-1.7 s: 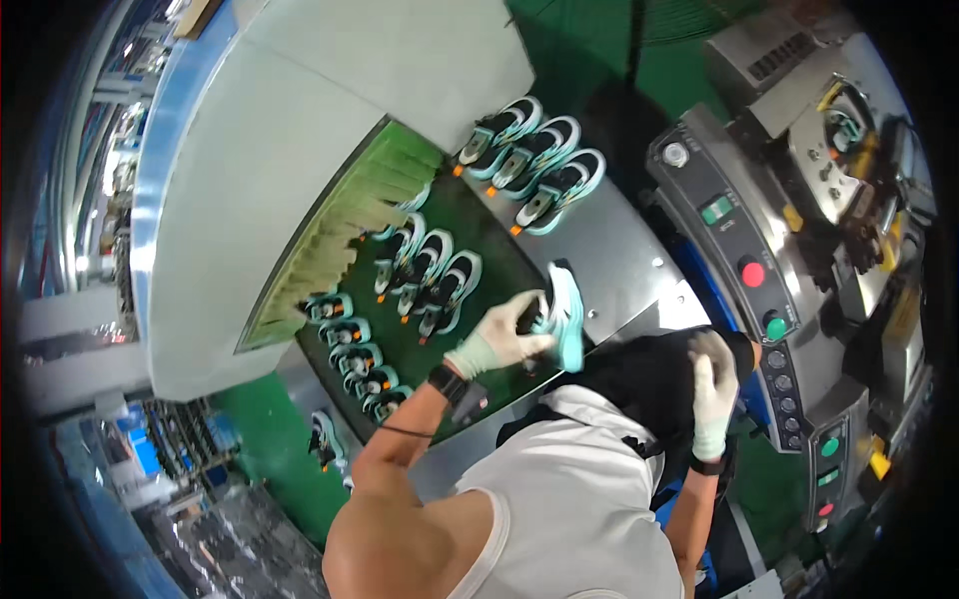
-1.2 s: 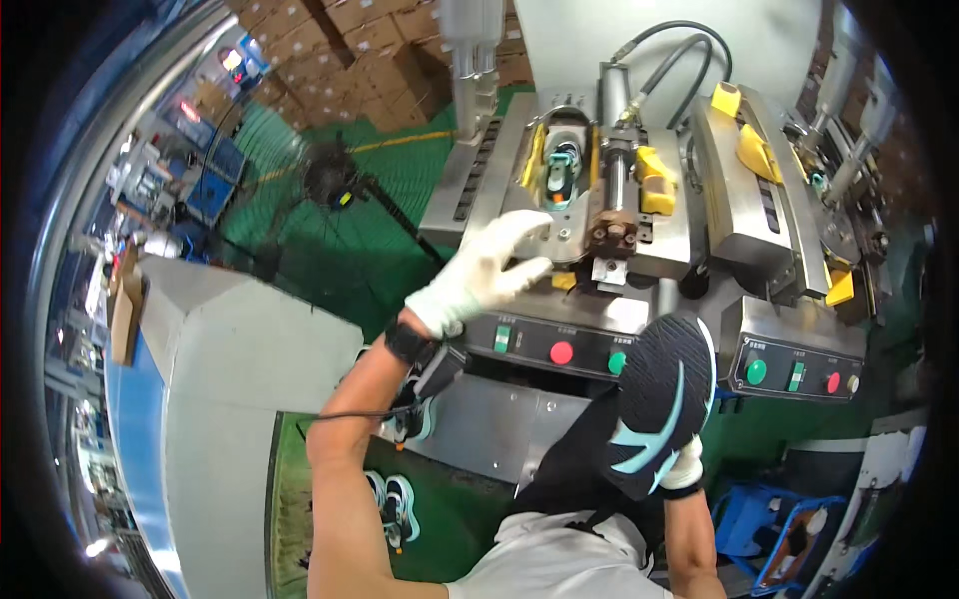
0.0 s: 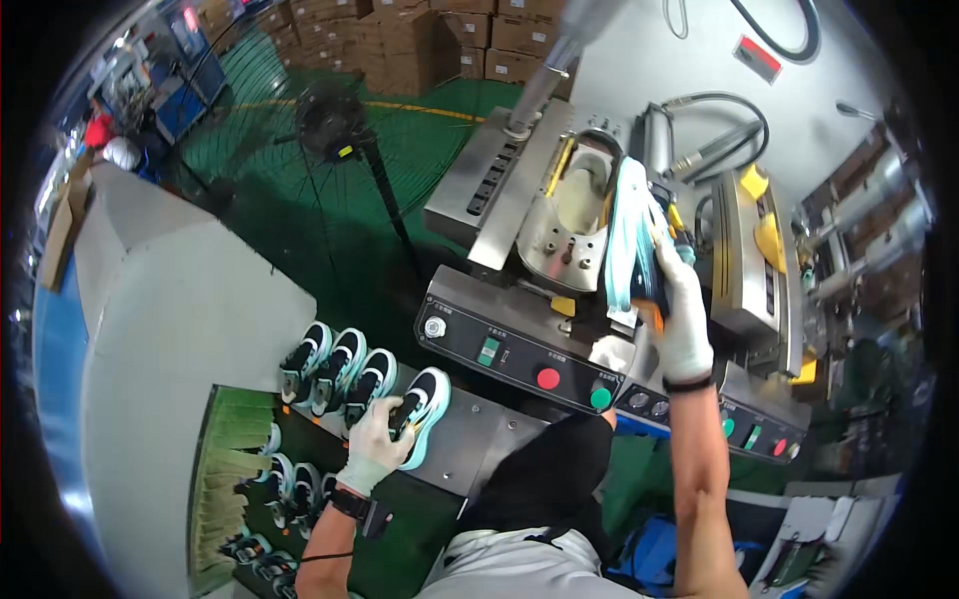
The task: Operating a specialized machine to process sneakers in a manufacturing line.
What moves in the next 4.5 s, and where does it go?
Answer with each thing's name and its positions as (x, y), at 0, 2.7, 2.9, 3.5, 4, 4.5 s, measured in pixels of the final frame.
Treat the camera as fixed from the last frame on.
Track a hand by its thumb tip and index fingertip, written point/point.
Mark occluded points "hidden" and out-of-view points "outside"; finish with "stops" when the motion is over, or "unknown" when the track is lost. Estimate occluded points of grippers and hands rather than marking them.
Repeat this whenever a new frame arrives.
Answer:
black and mint sneaker: outside outside outside outside (376, 581) (481, 513)
left hand: (412, 427)/(398, 401) (525, 451)/(525, 443) (358, 442)/(358, 440) outside (374, 583)/(373, 583) (447, 504)/(448, 497)

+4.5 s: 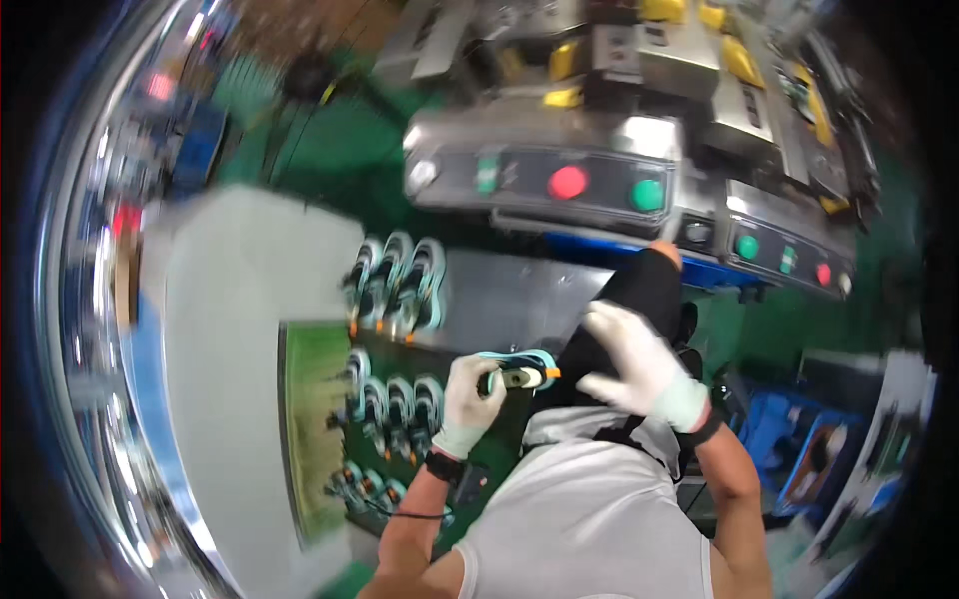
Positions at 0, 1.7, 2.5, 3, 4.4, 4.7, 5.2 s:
black and mint sneaker: hidden (680, 311) (609, 323) (656, 318) hidden hidden hidden
black and mint sneaker: (514, 371) (849, 140) (810, 65) stops
black and mint sneaker: (426, 415) (426, 415) (426, 415) (426, 415) (426, 415) (426, 415) (457, 416)
left hand: (498, 379)/(494, 369) (656, 300)/(681, 281) (598, 339)/(612, 320) (655, 313)/(666, 298) (474, 324)/(471, 318) (418, 410)/(405, 409) (473, 418)/(448, 403)
right hand: (595, 370)/(600, 319) (851, 173)/(844, 168) (757, 190)/(778, 154) (667, 390)/(706, 324) unknown

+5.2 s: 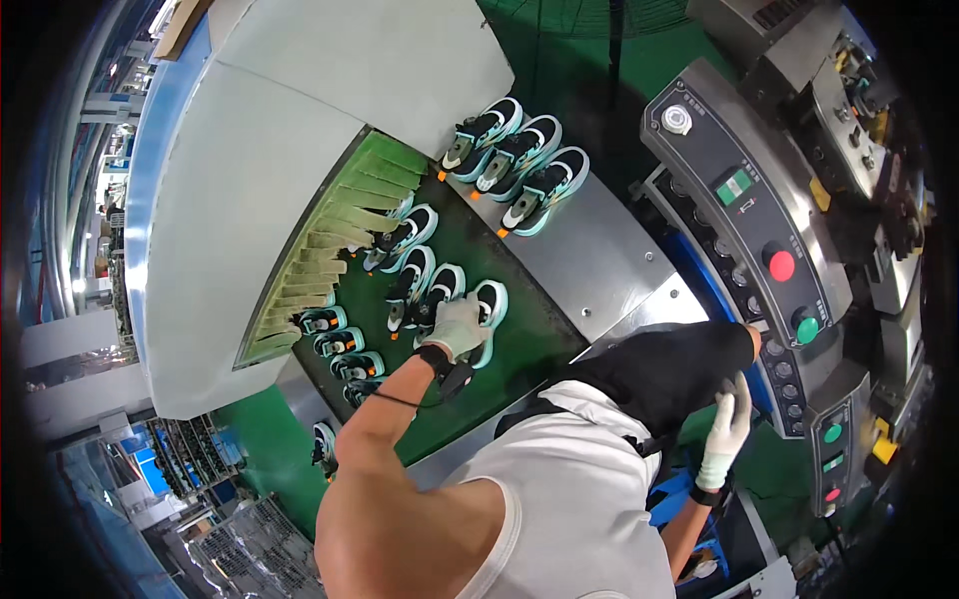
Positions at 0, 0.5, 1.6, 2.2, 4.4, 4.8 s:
black and mint sneaker: (851, 67) (851, 67) (854, 101) (575, 234) hidden hidden
black and mint sneaker: (479, 322) (753, 355) (782, 416) (845, 115) hidden hidden
left hand: (492, 333)/(477, 301) (728, 321)/(781, 275) (839, 78)/(837, 45) (566, 268)/(555, 207) (687, 469)/(698, 461) (368, 281)/(363, 273)
right hand: (729, 396)/(739, 375) (732, 368)/(709, 327) (749, 454)/(762, 416) (858, 120)/(850, 111) unknown

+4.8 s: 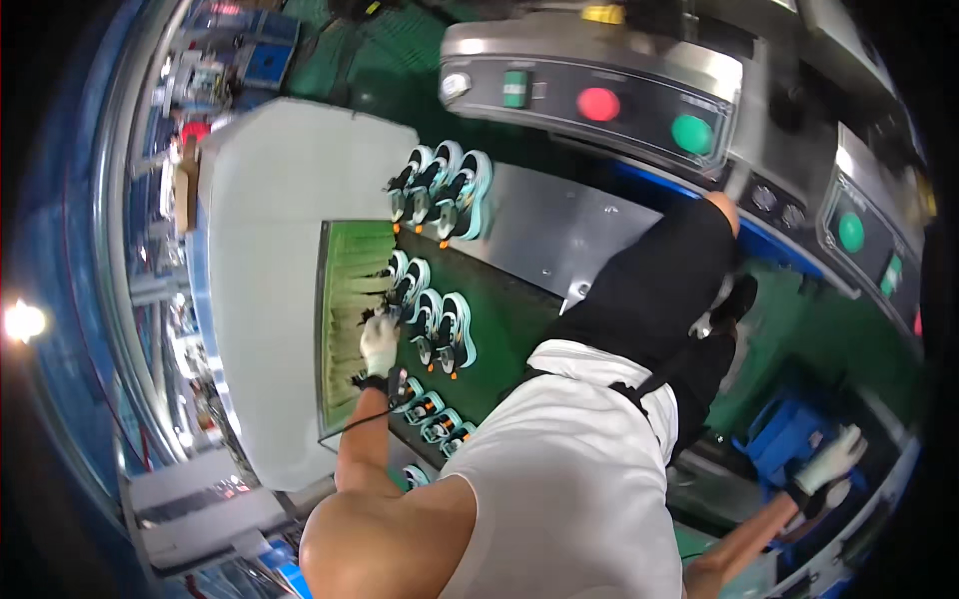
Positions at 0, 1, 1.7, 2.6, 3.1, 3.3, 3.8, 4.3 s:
black and mint sneaker: (458, 439) (498, 353) (572, 230) (839, 419) (856, 388) (896, 355) hidden hidden
left hand: (388, 323)/(384, 320) (507, 369)/(501, 364) (537, 259)/(541, 237) unknown
right hand: (850, 430)/(860, 434) (412, 398)/(382, 298) (405, 505)/(339, 439) (786, 438)/(788, 397) (809, 425)/(809, 390) (859, 377)/(865, 361) unknown

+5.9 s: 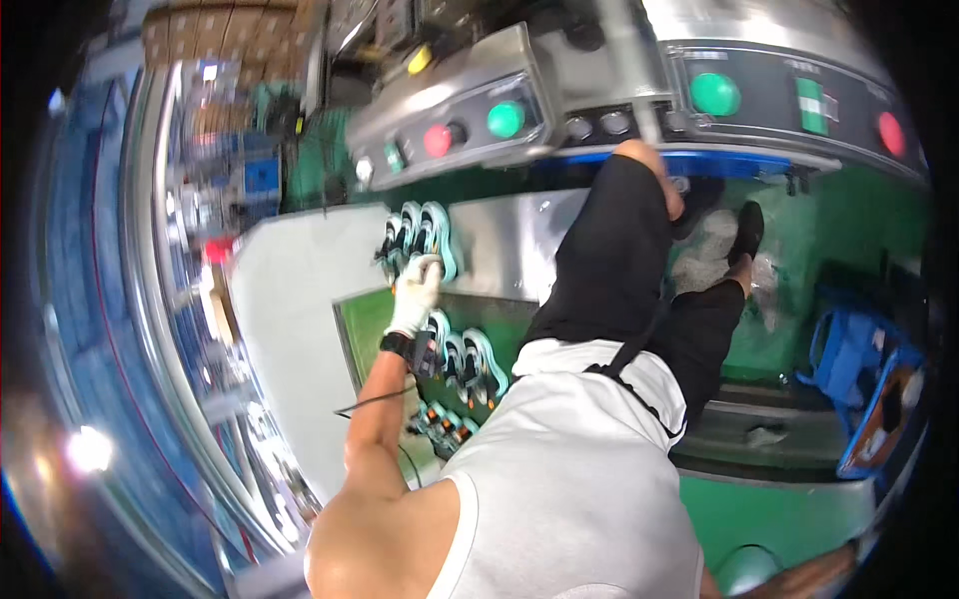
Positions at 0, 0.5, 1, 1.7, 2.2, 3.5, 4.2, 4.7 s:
black and mint sneaker: outside outside outside outside (432, 12) (461, 267) (461, 260) (493, 249)
black and mint sneaker: (481, 367) (504, 366) (483, 282) (642, 236) (655, 249) outside (388, 6) (388, 6)
left hand: (435, 264)/(439, 260) (503, 367)/(492, 374) (425, 299)/(403, 250) (409, 24)/(405, 17) outside (509, 289)/(488, 272) (497, 281)/(482, 265) (496, 246)/(485, 221)

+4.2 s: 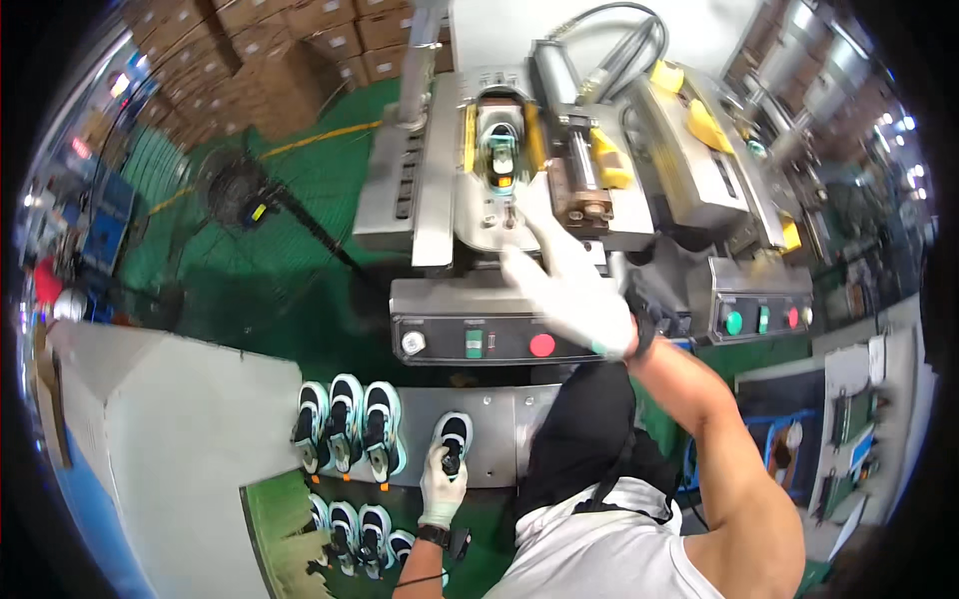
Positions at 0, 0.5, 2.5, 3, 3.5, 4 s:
black and mint sneaker: (451, 445) (580, 438) hidden hidden hidden hidden
black and mint sneaker: hidden hidden outside (483, 547) (708, 414) (772, 416)
left hand: (460, 464)/(445, 448) (534, 432)/(523, 407) outside (486, 536)/(475, 534) (722, 396)/(745, 367) (720, 188)/(727, 171)
right hand: (509, 261)/(526, 195) (591, 440)/(622, 379) (687, 351)/(684, 333) (643, 412)/(636, 381) (682, 426)/(681, 390) (740, 457)/(723, 439)

